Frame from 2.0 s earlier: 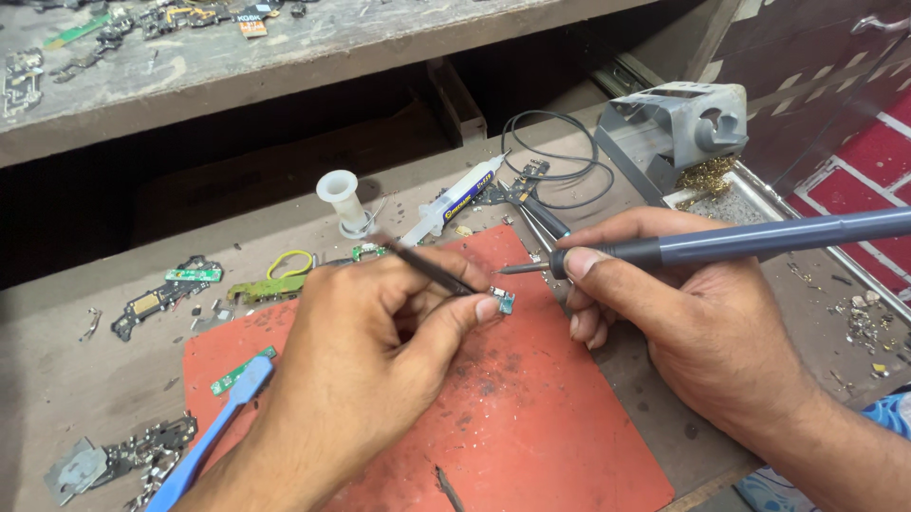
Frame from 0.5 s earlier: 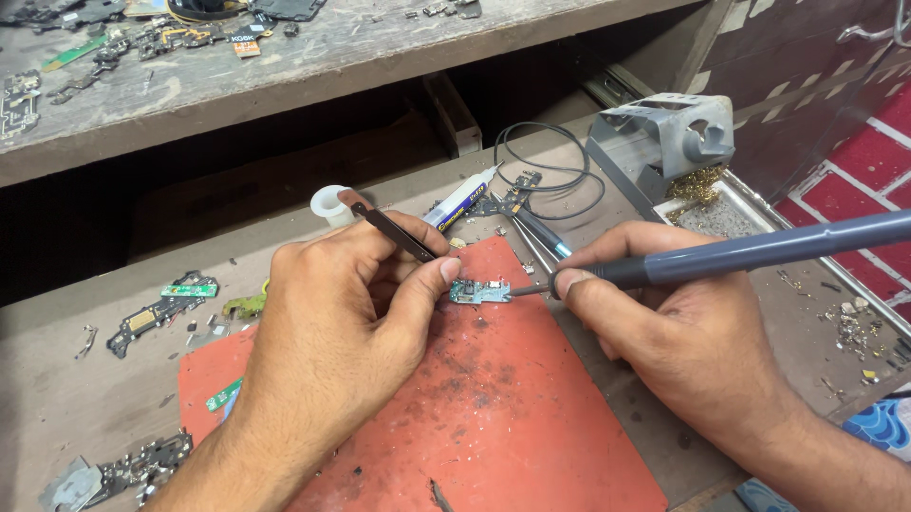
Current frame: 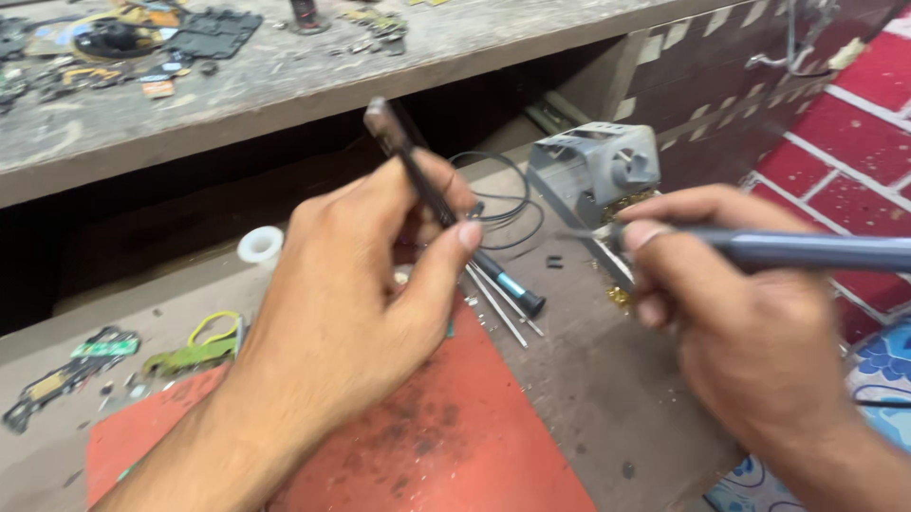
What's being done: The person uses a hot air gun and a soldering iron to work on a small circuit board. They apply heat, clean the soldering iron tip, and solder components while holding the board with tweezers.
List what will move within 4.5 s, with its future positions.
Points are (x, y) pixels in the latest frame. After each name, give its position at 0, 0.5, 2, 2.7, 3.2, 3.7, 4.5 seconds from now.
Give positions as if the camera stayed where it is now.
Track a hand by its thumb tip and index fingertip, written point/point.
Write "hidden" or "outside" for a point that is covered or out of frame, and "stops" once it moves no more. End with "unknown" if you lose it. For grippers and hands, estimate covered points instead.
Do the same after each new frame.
blue-grey soldering iron: (762, 247) (842, 232) (755, 230) (756, 236) (750, 239) (747, 248) (753, 237)
black tweezers: (423, 182) (606, 123) (579, 150) stops
left hand: (460, 228)/(456, 213) (577, 177)/(596, 138) (544, 188)/(594, 147) (539, 190)/(595, 148) stops
right hand: (649, 242)/(628, 232) (686, 209)/(678, 213) (634, 203)/(630, 205) (637, 201)/(635, 202) (630, 205)/(628, 194) (632, 213)/(634, 211) (645, 196)/(642, 187)

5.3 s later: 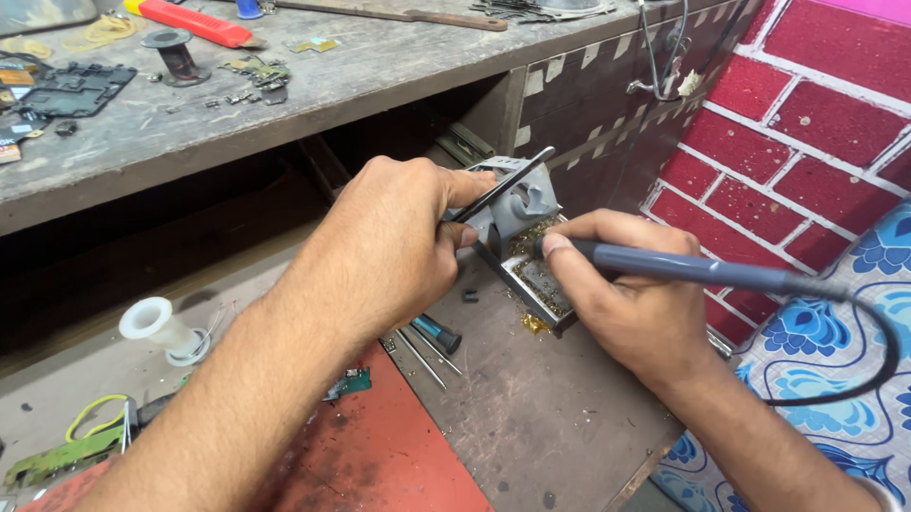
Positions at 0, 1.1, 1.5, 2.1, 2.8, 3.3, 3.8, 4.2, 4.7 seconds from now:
blue-grey soldering iron: (666, 265) (726, 255) (674, 244) (592, 262) (549, 249) (543, 252) stops
black tweezers: (498, 189) (496, 172) (257, 143) (135, 247) (236, 266) (265, 259) (274, 262) (281, 264) (236, 259)
white solder wire spool: (164, 331) (164, 331) (164, 331) (164, 331) (241, 295) (263, 295) (276, 295) (278, 296) (220, 290)
left hand: (464, 235)/(518, 182) (469, 228)/(510, 170) (282, 228)/(300, 132) (166, 326)/(116, 261) (264, 297)/(253, 217) (283, 302)/(279, 222) (289, 309)/(296, 230) (291, 312)/(291, 237) (246, 295)/(239, 228)
right hand: (552, 239)/(553, 236) (635, 228)/(614, 233) (605, 229)/(576, 237) (510, 263)/(487, 259) (486, 257)/(467, 253) (473, 261)/(452, 258) (476, 269)/(456, 264) stops

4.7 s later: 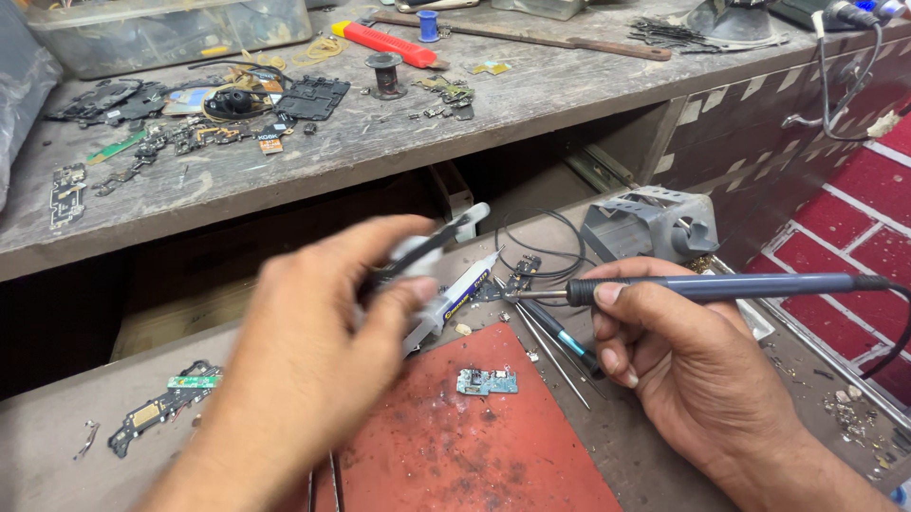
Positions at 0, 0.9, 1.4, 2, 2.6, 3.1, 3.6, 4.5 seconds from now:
blue-grey soldering iron: (693, 287) (700, 291) (705, 292) (706, 293) (704, 321) (702, 344) (694, 370) (691, 385)
black tweezers: (416, 253) (375, 286) (477, 392) (431, 285) (423, 313) (429, 321) (418, 320) (413, 320)
white solder wire spool: (413, 277) (372, 289) (344, 296) stops
left hand: (422, 285)/(419, 227) (402, 328)/(396, 295) (458, 416)/(463, 377) (422, 330)/(448, 297) (464, 366)/(453, 350) (478, 362)/(455, 348) (468, 360)/(448, 353) (463, 357)/(445, 356)
right hand: (619, 290)/(593, 280) (625, 287)/(599, 277) (627, 289)/(599, 279) (633, 288)/(604, 278) (601, 320)/(583, 309) (571, 352)/(568, 329) (566, 392)/(559, 366) (563, 403)/(555, 376)

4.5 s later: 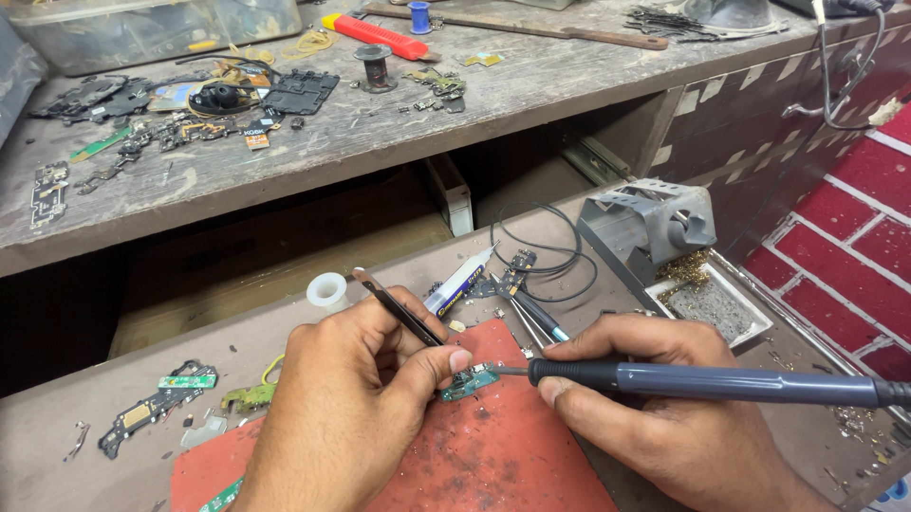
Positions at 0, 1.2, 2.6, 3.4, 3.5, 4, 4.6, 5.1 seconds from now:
blue-grey soldering iron: (689, 381) (683, 426) (686, 376) (687, 388) (689, 389) (690, 390) (684, 404) (686, 409)

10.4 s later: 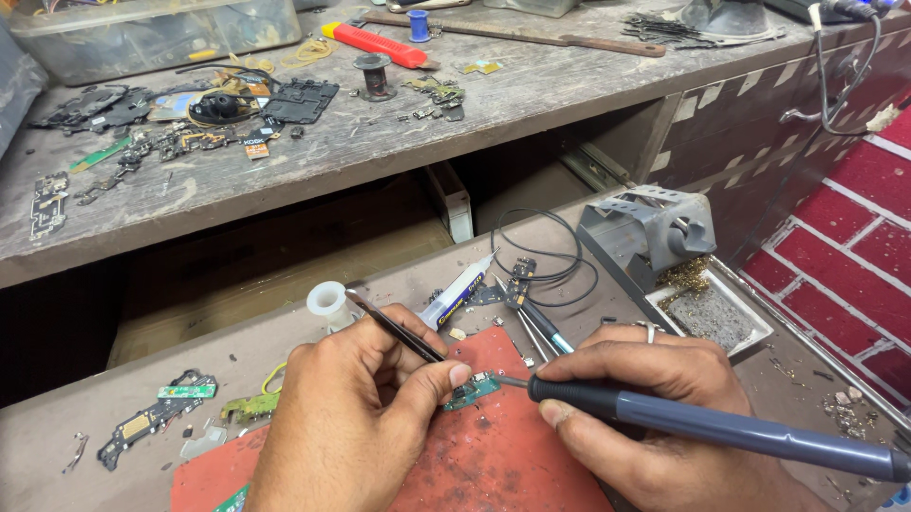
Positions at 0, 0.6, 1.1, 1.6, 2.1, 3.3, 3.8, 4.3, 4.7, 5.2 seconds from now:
blue-grey soldering iron: (686, 420) (690, 412) (673, 424) (672, 429) (669, 449) (673, 435) stops
right hand: (557, 414)/(540, 376) (557, 411)/(544, 374) (545, 420)/(533, 381) (544, 424)/(532, 385) stops

